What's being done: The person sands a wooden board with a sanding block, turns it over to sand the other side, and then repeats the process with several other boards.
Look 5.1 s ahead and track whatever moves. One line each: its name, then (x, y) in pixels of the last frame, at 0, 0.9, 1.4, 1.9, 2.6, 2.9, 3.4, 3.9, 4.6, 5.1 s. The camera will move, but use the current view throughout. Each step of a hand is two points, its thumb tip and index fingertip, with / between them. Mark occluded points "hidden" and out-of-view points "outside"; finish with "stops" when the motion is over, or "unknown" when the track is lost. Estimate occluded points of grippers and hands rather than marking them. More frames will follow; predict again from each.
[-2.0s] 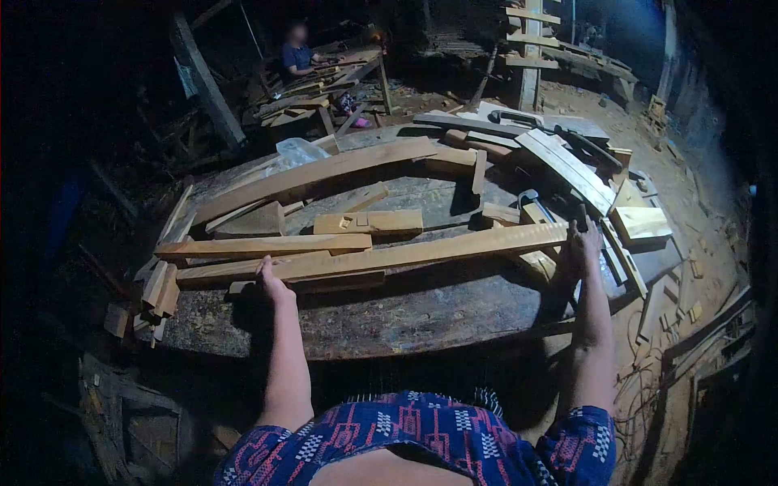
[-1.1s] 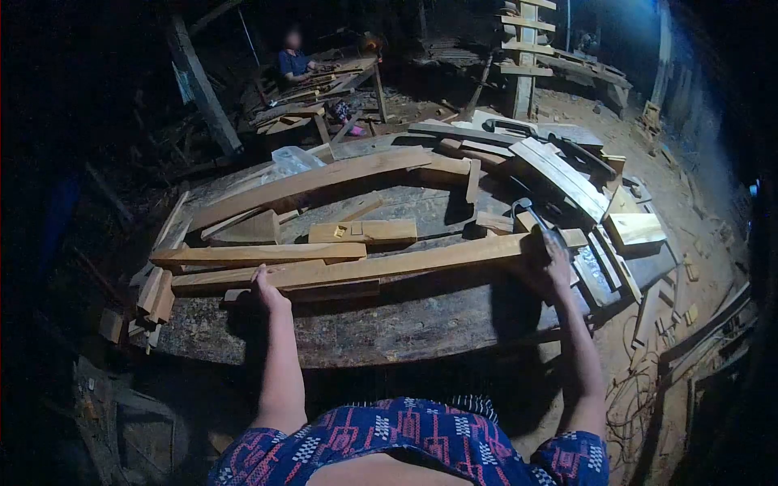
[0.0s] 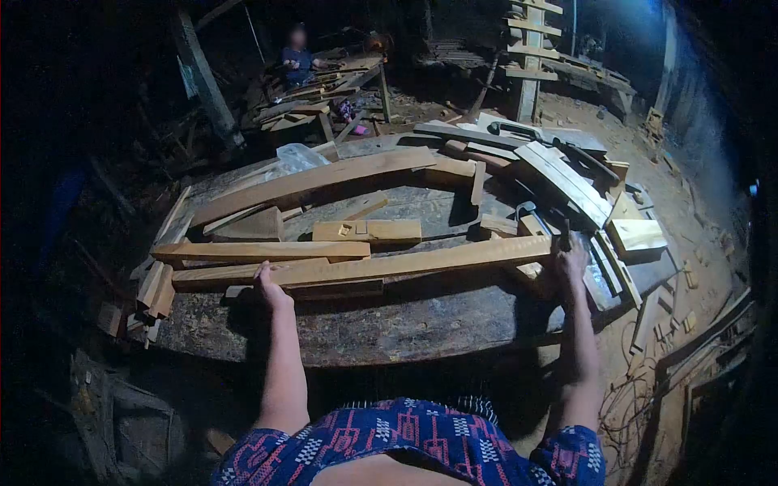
long notched wooden board: (383, 266) (384, 266) (384, 266) (400, 264) (380, 266) (379, 267) (376, 267) (369, 268) (339, 275) (341, 274)
dark sanding block: (565, 238) (471, 255) (499, 248) (579, 236) (549, 239) (447, 253) (518, 246) (517, 243) (274, 276) (416, 247)
left hand: (266, 265)/(267, 263) (265, 264)/(267, 263) (266, 265)/(268, 264) (265, 264)/(268, 262) (266, 266)/(267, 263) (264, 265)/(265, 265) (265, 265)/(264, 264) (260, 267)/(267, 265) (252, 275)/(263, 265) (259, 269)/(266, 263)
right hand: (554, 254)/(563, 234) (474, 285)/(469, 256) (495, 282)/(496, 254) (571, 246)/(582, 229) (535, 258)/(543, 238) (454, 283)/(447, 256) (507, 270)/(509, 244) (496, 270)/(502, 242) (278, 301)/(268, 278) (409, 277)/(402, 249)

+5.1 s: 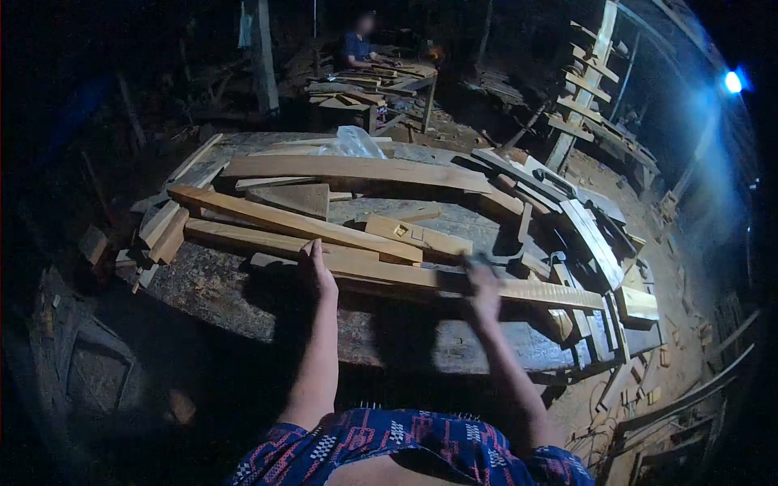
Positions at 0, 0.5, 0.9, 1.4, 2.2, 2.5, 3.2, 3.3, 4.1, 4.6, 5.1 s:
long notched wooden board: (399, 275) (414, 277) (423, 276) (427, 276) (425, 276) (415, 276) (411, 275) (416, 275) (428, 278) (425, 276) (415, 276)
dark sanding block: (477, 267) (569, 285) (565, 285) (581, 297) (580, 291) (465, 273) (560, 279) (568, 286) (593, 294) (580, 291) (344, 257)
right hand: (462, 293)/(464, 266) (558, 302)/(565, 281) (562, 302)/(570, 283) (580, 309)/(589, 295) (563, 304)/(576, 286) (459, 300)/(458, 276) (543, 291)/(548, 274) (551, 299)/(561, 283) (586, 300)/(595, 292) (563, 310)/(572, 289) (343, 289)/(334, 259)

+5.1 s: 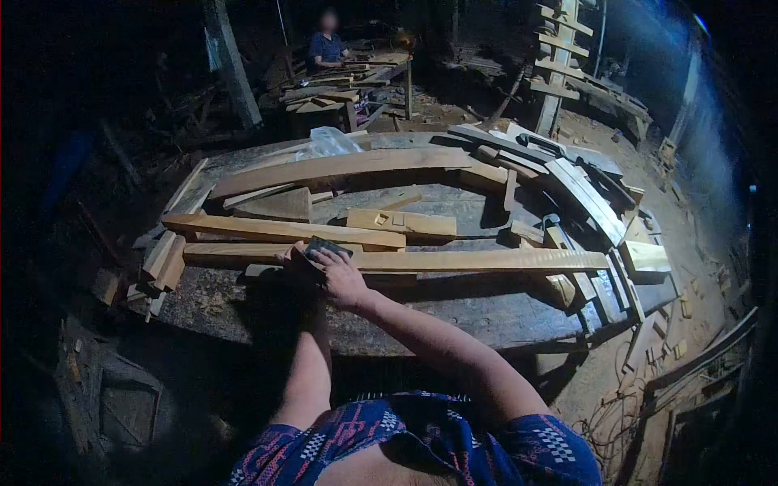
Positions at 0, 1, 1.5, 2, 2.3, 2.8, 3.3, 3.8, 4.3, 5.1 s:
long notched wooden board: (399, 261) (429, 259) (434, 260) (406, 259) (379, 261) (416, 263) (432, 261) (439, 260) (433, 261) (381, 262)
dark sanding block: (322, 254) (555, 251) (578, 256) (498, 250) (327, 252) (512, 247) (539, 254) (588, 259) (583, 259) (420, 250)
left hand: (283, 256)/(303, 248) (299, 247)/(301, 241) (299, 247)/(302, 241) (285, 251)/(302, 239) (287, 257)/(306, 243) (301, 248)/(300, 239) (305, 250)/(299, 239) (304, 248)/(301, 241) (302, 249)/(301, 242) (283, 255)/(301, 239)
right hand: (326, 285)/(313, 258) (551, 272)/(551, 250) (568, 274)/(577, 255) (489, 282)/(491, 251) (326, 283)/(316, 255) (506, 274)/(507, 250) (535, 277)/(536, 250) (575, 268)/(586, 251) (569, 269)/(581, 248) (428, 280)/(415, 255)

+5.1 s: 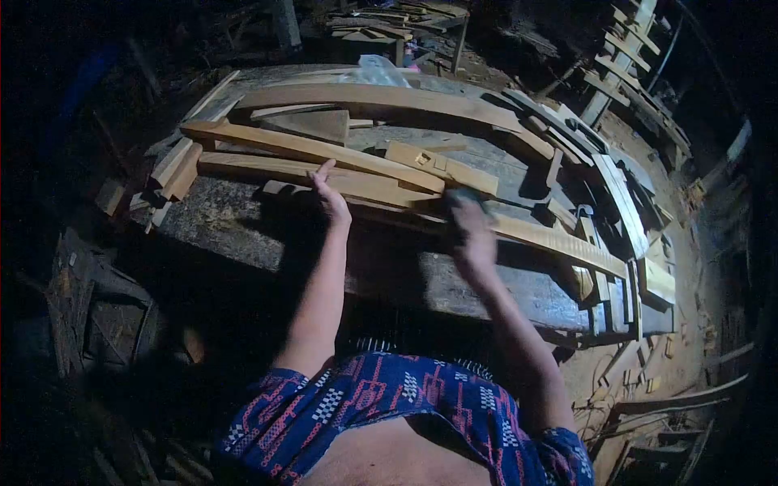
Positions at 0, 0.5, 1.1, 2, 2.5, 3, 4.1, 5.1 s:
long notched wooden board: (416, 203) (449, 212) (463, 217) (465, 215) (487, 219) (447, 198) (445, 202) (476, 208)
dark sanding block: (463, 200) (408, 197) (562, 239) (614, 263) (489, 224) (508, 208) (406, 183) (541, 216)
left hand: (311, 175)/(333, 162) (338, 174)/(332, 162) (336, 174)/(334, 161) (337, 174)/(335, 162) (340, 169)/(336, 156) (331, 165)/(337, 172) (304, 178)/(326, 175) (336, 167)/(340, 179)
right hand: (463, 234)/(457, 205) (402, 232)/(396, 199) (552, 263)/(561, 238) (595, 269)/(607, 256) (476, 261)/(482, 226) (496, 238)/(500, 209) (405, 222)/(394, 189) (547, 245)/(546, 219)

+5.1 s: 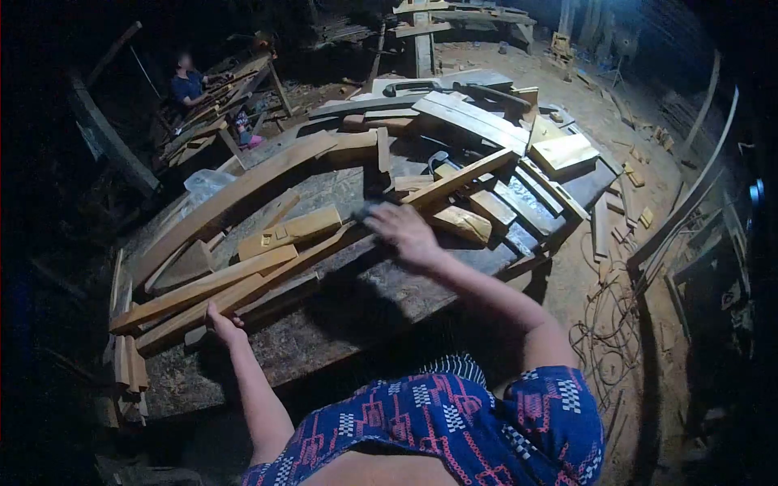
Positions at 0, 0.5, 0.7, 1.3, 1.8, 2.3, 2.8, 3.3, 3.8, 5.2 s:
long notched wooden board: (331, 244) (334, 243) (324, 250) (287, 270) (270, 275) (326, 248) (337, 243) (331, 243) (302, 260) (337, 241)
dark sanding block: (371, 215) (459, 167) (359, 220) (335, 220) (277, 259) (366, 216) (504, 141) (370, 213) (337, 223) (495, 146)
right hand: (398, 232)/(376, 215) (449, 191)/(445, 165) (371, 254)/(346, 232) (348, 251)/(325, 228) (298, 283)/(274, 272) (376, 240)/(356, 219) (492, 162)/(497, 149) (395, 238)/(367, 221) (353, 259)/(329, 238) (488, 172)/(490, 148)

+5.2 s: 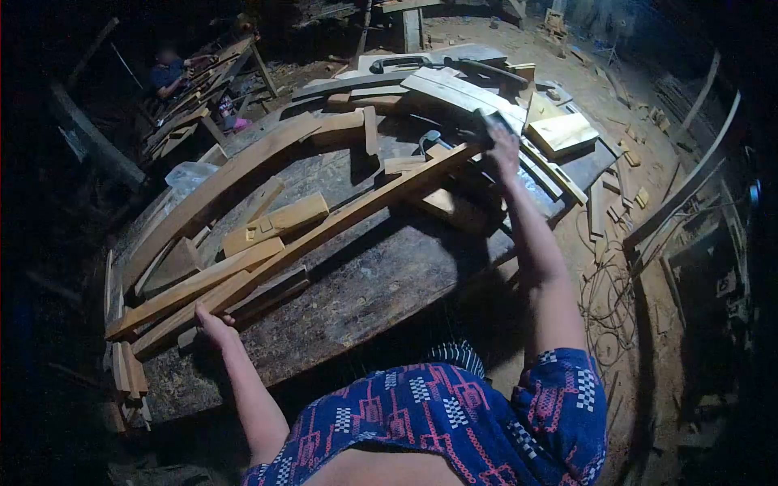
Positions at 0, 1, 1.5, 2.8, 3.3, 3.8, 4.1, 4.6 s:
long notched wooden board: (326, 230) (276, 262) (290, 254) (327, 236) (319, 248) (324, 245) (322, 245) (310, 251)
dark sanding block: (491, 126) (287, 231) (347, 190) (507, 146) (499, 156) (477, 159) (489, 150) (430, 174)
right hand: (484, 153)/(486, 128) (315, 256)/(282, 244) (359, 213)/(345, 200) (503, 160)/(509, 144) (496, 159)/(503, 150) (462, 171)/(468, 147) (481, 160)/(494, 151) (423, 206)/(420, 174)

